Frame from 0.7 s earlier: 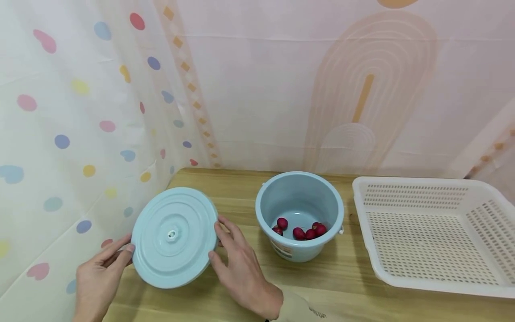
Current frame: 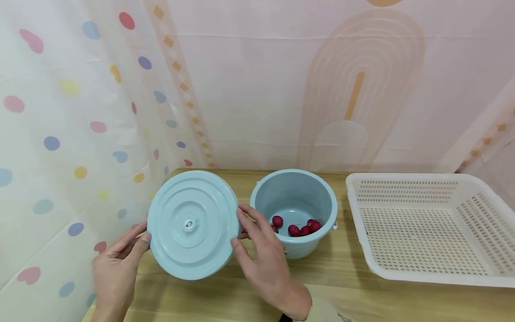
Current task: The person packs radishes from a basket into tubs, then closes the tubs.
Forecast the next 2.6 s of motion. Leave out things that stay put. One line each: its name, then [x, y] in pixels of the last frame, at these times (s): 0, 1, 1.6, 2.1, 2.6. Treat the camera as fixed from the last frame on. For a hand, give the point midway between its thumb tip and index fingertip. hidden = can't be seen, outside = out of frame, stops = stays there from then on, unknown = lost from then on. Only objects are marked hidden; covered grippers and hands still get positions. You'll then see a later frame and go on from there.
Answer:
light blue round lid: [192, 224] [244, 213] [270, 207] [283, 203] hidden
left hand: [137, 227] [186, 216] [211, 209] [227, 208] unknown
right hand: [222, 225] [278, 210] [304, 204] [316, 199] unknown

